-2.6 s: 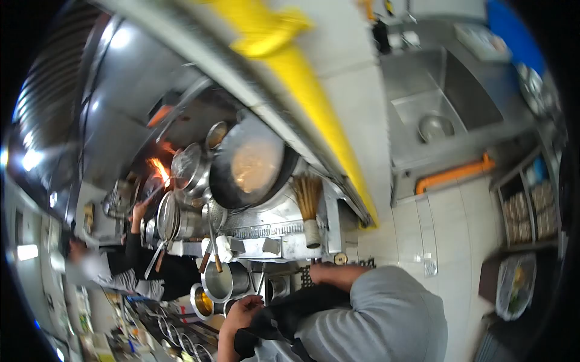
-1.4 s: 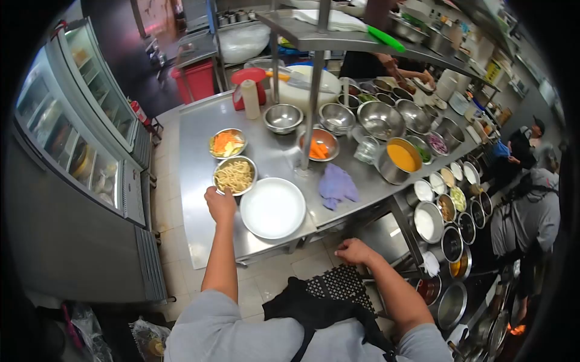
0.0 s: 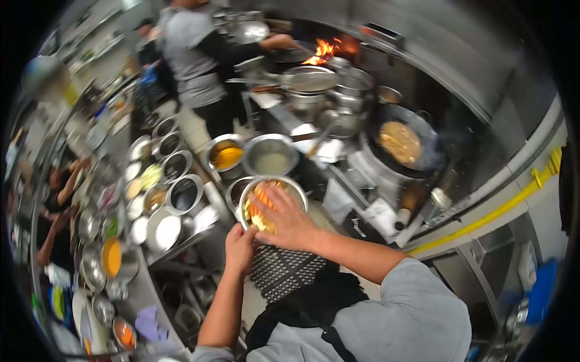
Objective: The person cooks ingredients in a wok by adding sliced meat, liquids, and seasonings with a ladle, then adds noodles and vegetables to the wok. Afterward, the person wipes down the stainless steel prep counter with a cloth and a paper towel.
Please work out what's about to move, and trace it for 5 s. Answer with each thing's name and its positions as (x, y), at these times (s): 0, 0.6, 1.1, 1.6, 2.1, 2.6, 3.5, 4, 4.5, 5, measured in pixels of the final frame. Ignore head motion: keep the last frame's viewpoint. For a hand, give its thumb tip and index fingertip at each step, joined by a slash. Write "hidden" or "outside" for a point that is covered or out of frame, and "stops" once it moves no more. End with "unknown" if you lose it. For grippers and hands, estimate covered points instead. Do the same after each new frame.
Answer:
small steel bowl: (272, 205) (427, 98) (415, 90) (412, 88) (401, 94) (219, 281) outside outside hidden hidden
chopped cabbage and carrots: (261, 208) (416, 109) (403, 130) (398, 135) (403, 147) stops
medium steel bowl: outside outside outside outside outside outside outside outside (291, 197) (414, 109)
thick noodles: outside outside outside outside outside outside outside outside (280, 197) (418, 112)
left hand: (255, 227)/(259, 224) (413, 108)/(409, 109) (402, 100)/(400, 100) (399, 98)/(397, 97) (381, 101)/(376, 107) (225, 307)/(228, 316) outside outside (272, 215)/(277, 217) (407, 112)/(403, 115)
right hand: (260, 238)/(255, 197) (407, 114)/(417, 105) (408, 121)/(409, 115) (407, 129)/(408, 120) (409, 113)/(409, 117) (251, 251)/(265, 254) (115, 356)/(118, 357) (148, 353)/(137, 345) (297, 217)/(278, 186) (412, 115)/(415, 110)

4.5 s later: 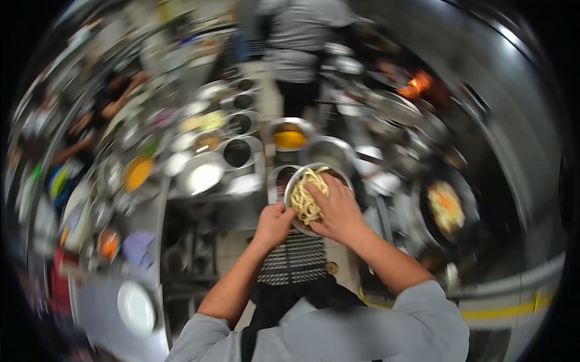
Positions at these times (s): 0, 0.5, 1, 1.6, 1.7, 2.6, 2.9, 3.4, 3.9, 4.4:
medium steel bowl: (318, 199) (458, 163) (450, 140) (450, 136) (449, 135) (453, 147) (455, 147) (462, 143) (446, 126) (401, 135)
thick noodles: (308, 195) (461, 168) (465, 167) (454, 158) (452, 156) (448, 173) (449, 172) (449, 172) (440, 178) (439, 168)
left hand: (293, 208)/(297, 213) (451, 163)/(446, 165) (446, 138)/(442, 139) (445, 134)/(441, 135) (444, 133)/(440, 134) (447, 144)/(443, 144) (449, 144)/(446, 143) (456, 143)/(454, 142) (440, 122)/(436, 122) (389, 129)/(388, 135)
right hand: (316, 219)/(311, 184) (454, 168)/(458, 165) (464, 171)/(466, 170) (457, 159)/(461, 160) (455, 153)/(458, 154) (463, 183)/(462, 182) (469, 180)/(468, 175) (456, 169)/(454, 169) (439, 176)/(436, 173) (453, 164)/(456, 168)

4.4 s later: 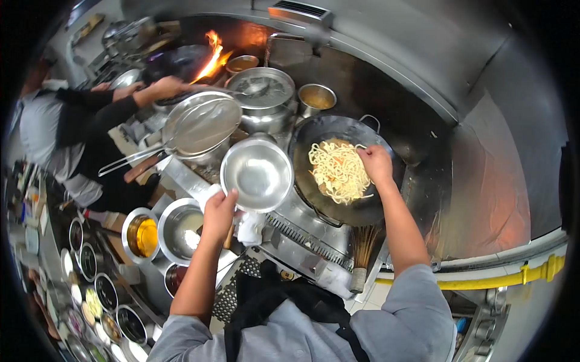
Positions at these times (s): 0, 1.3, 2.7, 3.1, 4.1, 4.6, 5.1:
medium steel bowl: (256, 175) outside hidden hidden hidden hidden hidden
left hand: (234, 192)/(238, 197) outside outside outside unknown

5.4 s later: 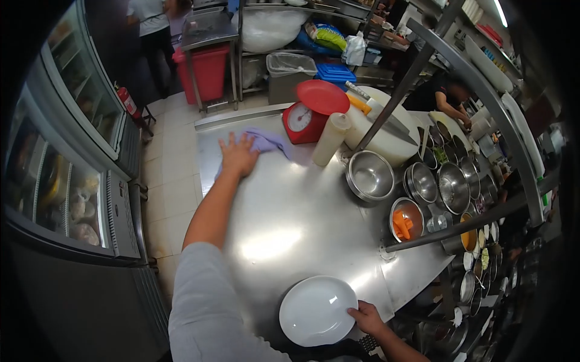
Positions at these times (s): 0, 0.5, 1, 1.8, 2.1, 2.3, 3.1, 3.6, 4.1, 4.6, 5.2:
white plate: (318, 310) (317, 310) (370, 309) (344, 294) (324, 319) stops
purple cloth: (256, 145) (180, 166) (305, 196) (283, 325) (201, 188) (193, 173) (233, 187) stops
white paper towel: (523, 131) (523, 131) (523, 131) (523, 131) (523, 131) (523, 131) (523, 131) (525, 125) (532, 126) outside outside
left hand: (253, 153)/(249, 138) (187, 146)/(181, 147) (328, 190)/(318, 172) (295, 339)/(309, 332) (196, 197)/(193, 184) (185, 173)/(178, 164) (322, 319)/(315, 290) outside outside unknown
right hand: (348, 310)/(344, 308) (350, 310)/(346, 308) (396, 322)/(392, 318) (376, 301)/(370, 304) (357, 322)/(352, 324) (356, 319)/(351, 319) (550, 172)/(550, 150) (550, 170)/(547, 158) unknown

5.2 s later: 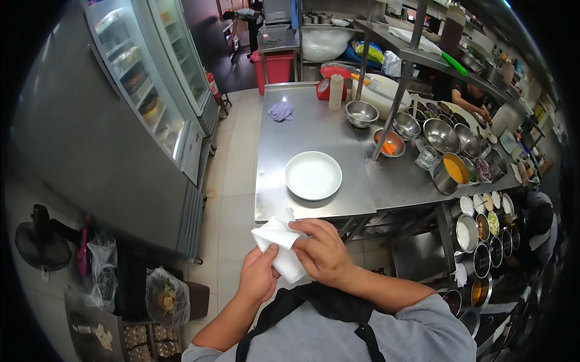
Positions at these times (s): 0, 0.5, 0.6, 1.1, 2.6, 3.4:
white paper towel: (282, 246) (164, 280) (124, 284) hidden hidden (252, 248)
left hand: (272, 246)/(282, 237) (174, 296)/(167, 272) (172, 323)/(164, 301) (163, 347)/(169, 327) (228, 344)/outside (231, 255)/(239, 244)
right hand: (299, 252)/(297, 244) (315, 270)/(314, 250) (321, 272)/(322, 252) (328, 278)/(329, 263) (336, 287)/(335, 276) (339, 284)/(340, 272)

